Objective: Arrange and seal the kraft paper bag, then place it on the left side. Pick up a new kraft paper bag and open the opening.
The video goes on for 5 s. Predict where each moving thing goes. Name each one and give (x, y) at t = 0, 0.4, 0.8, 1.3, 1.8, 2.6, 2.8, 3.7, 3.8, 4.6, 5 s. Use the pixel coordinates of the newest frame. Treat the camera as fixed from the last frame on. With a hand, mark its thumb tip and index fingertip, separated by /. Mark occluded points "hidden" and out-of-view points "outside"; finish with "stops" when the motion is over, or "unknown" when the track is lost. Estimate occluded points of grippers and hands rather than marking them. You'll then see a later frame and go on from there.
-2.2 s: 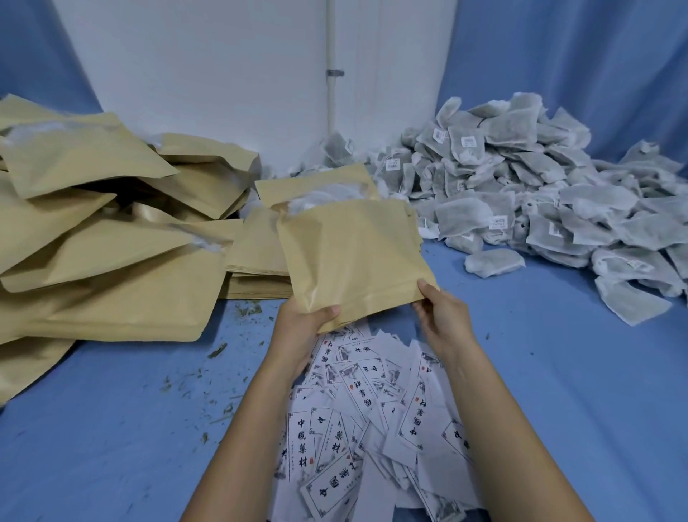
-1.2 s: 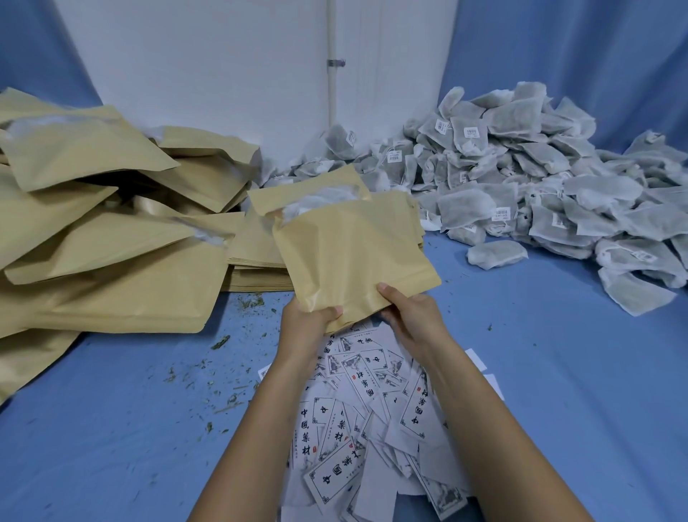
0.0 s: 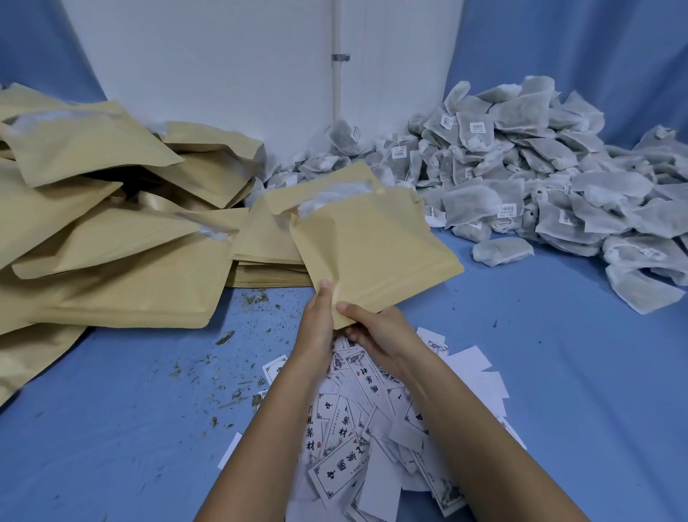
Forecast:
kraft paper bag with window: (360, 241) (350, 245) (352, 247) (323, 226) outside (14, 148) stops
kraft paper bag with window: (263, 235) (263, 235) (263, 235) (263, 235) (263, 235) (263, 235) (263, 235) (263, 235) (263, 235) (263, 235) (329, 231)
heap of small white packages: (534, 180) (534, 180) (534, 180) (534, 180) (534, 180) (534, 180) (534, 180) (556, 188) (562, 193) (589, 216) (585, 220)
left hand: (327, 281)/(350, 285) (322, 283)/(337, 282) (316, 285)/(328, 281) (307, 282)/(291, 252) outside (338, 206)/(345, 214) (439, 201)/(442, 213) (490, 188)/(476, 188) (503, 196)/(484, 199) (423, 242)/(390, 226) (408, 254)/(394, 246)
right hand: (337, 310)/(339, 313) (382, 271)/(372, 286) (427, 269)/(426, 278) (404, 252)/(402, 238) (127, 158)/(126, 161) (330, 213)/(317, 198) (431, 207)/(421, 194) (557, 201)/(569, 193) (548, 209)/(557, 200) (515, 242)/(551, 213) (523, 240)/(553, 218)

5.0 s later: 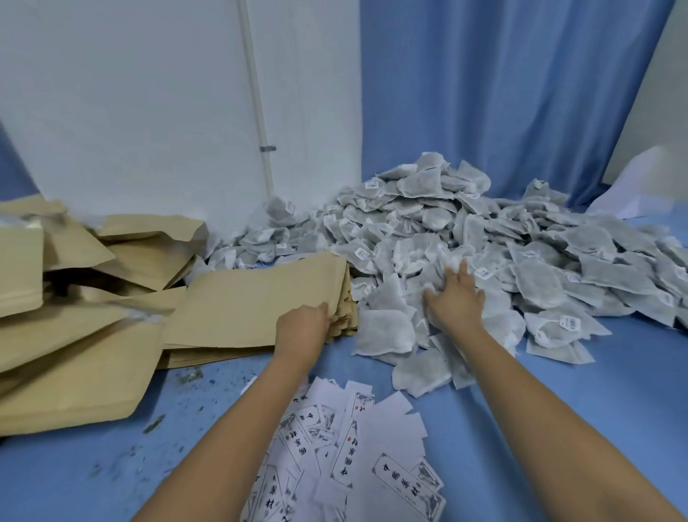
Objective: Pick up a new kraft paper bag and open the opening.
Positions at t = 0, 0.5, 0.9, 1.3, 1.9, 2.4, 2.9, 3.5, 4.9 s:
kraft paper bag with window: (258, 301) (268, 300) (252, 316) (253, 316) (253, 321) (260, 320) (246, 325) (253, 319) (243, 304)
left hand: (330, 313)/(319, 308) (302, 326)/(315, 313) (317, 343)/(306, 341) (300, 336)/(291, 355) (317, 351)/(307, 356) (321, 345)/(311, 357) (286, 341)/(297, 334) (299, 337)/(293, 350) (279, 338)/(301, 319)
right hand: (428, 288)/(449, 266) (328, 293)/(322, 299) (311, 325)/(302, 327) (309, 335)/(295, 339) (317, 333)/(320, 348) (323, 337)/(302, 334) (304, 349)/(302, 354) (307, 347)/(316, 358) (301, 346)/(298, 348)

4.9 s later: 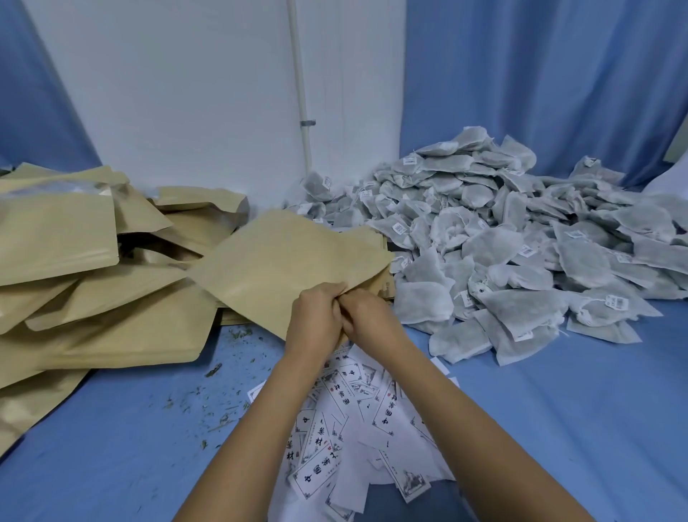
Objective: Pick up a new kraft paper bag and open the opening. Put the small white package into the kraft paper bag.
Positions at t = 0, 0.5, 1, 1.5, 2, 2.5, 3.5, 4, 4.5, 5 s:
kraft paper bag with window: (288, 271) (269, 283) (265, 283) (286, 281) (286, 281) (297, 279) (290, 279) (285, 279) (293, 276) (301, 281)
handful of small white packages: (423, 302) (423, 302) (423, 302) (415, 300) (414, 261) hidden hidden hidden hidden hidden
handful of small white packages: hidden hidden hidden hidden hidden (442, 301) (448, 298) (383, 265) (347, 272) hidden
left hand: (327, 299)/(347, 283) (341, 307)/(365, 290) (298, 260)/(320, 243) (320, 259)/(341, 245) (338, 246)/(349, 254) (354, 242)/(350, 255) (335, 242)/(338, 269) (330, 240)/(334, 257) (324, 239)/(331, 250) (353, 249)/(357, 261)

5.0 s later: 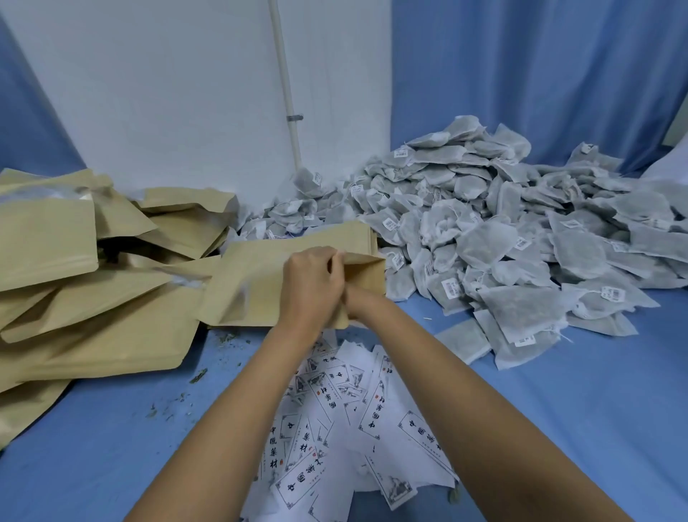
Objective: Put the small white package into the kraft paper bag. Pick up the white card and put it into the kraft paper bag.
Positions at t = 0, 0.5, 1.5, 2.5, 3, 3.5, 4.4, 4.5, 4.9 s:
kraft paper bag with window: (282, 283) (270, 274) (254, 284) (193, 334) (217, 330) (219, 307) (277, 266) (303, 244) (314, 269)
left hand: (334, 248)/(339, 260) (318, 228)/(319, 250) (306, 239)/(312, 260) (269, 280)/(262, 303) (287, 278)/(281, 297) (282, 271)/(279, 289) (330, 340)/(339, 286) (323, 319)/(293, 272) (295, 316)/(296, 311)
right hand: (324, 297)/(315, 304) (422, 266)/(421, 259) (309, 268)/(297, 282) (342, 289)/(359, 310) (296, 288)/(285, 302) (285, 289)/(276, 294) (344, 267)/(342, 270) (360, 264)/(352, 265) (369, 288)/(367, 298)

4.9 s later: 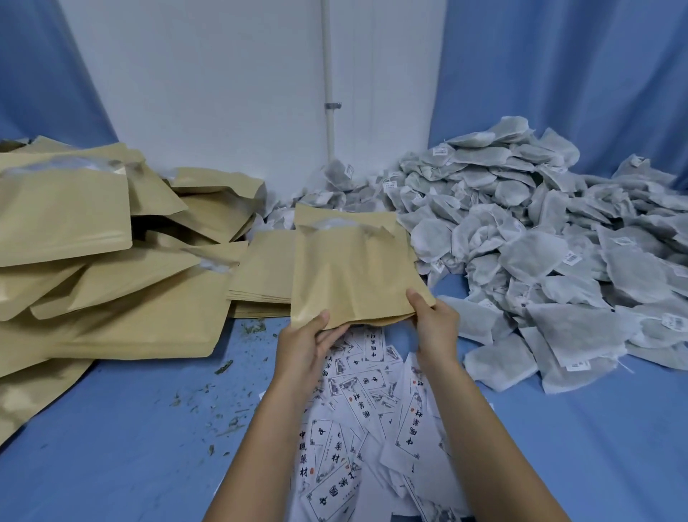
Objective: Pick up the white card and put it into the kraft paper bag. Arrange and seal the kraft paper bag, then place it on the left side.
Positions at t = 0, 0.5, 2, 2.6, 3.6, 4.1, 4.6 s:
kraft paper bag with window: (353, 267) (351, 272) (338, 281) (348, 286) (349, 306) (362, 270) (354, 269)
left hand: (330, 314)/(331, 309) (329, 325)/(330, 320) (345, 341)/(341, 332) (345, 339)/(346, 357) (257, 234)/(253, 245) (350, 310)/(355, 314) (346, 339)/(343, 324)
right hand: (409, 292)/(405, 303) (412, 298)/(412, 315) (382, 312)/(385, 320) (403, 306)/(402, 295) (425, 257)/(424, 268) (413, 291)/(411, 286) (426, 298)/(427, 302)

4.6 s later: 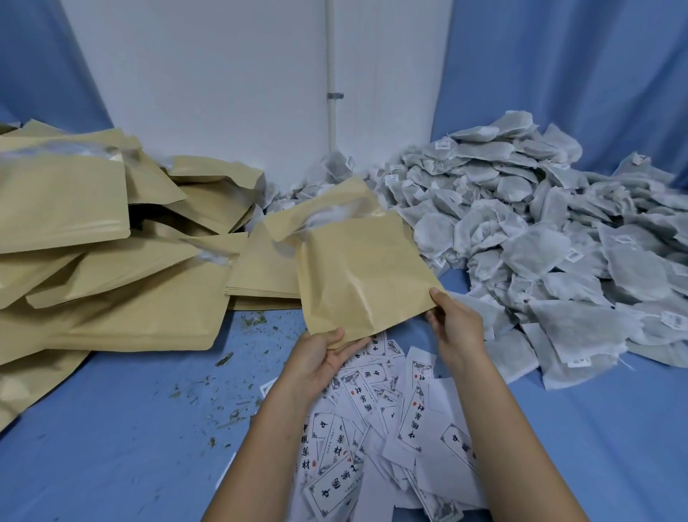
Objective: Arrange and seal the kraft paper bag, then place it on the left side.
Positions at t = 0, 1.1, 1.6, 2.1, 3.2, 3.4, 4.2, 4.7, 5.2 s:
kraft paper bag with window: (357, 262) (357, 264) (357, 266) (353, 272) (348, 273) (346, 264) (348, 275) (337, 263) (130, 182)
left hand: (348, 332)/(345, 317) (357, 329)/(355, 315) (343, 315)/(351, 311) (365, 332)/(362, 326) (330, 311)/(350, 317) (330, 310)/(351, 316) (321, 307)/(326, 317) (292, 303)/(289, 286) (41, 214)/(60, 210)
right hand: (429, 292)/(430, 297) (388, 309)/(388, 311) (378, 305)/(381, 317) (395, 303)/(393, 304) (353, 329)/(353, 334) (351, 331)/(351, 332) (388, 303)/(388, 305) (392, 280)/(386, 285) (192, 206)/(190, 206)

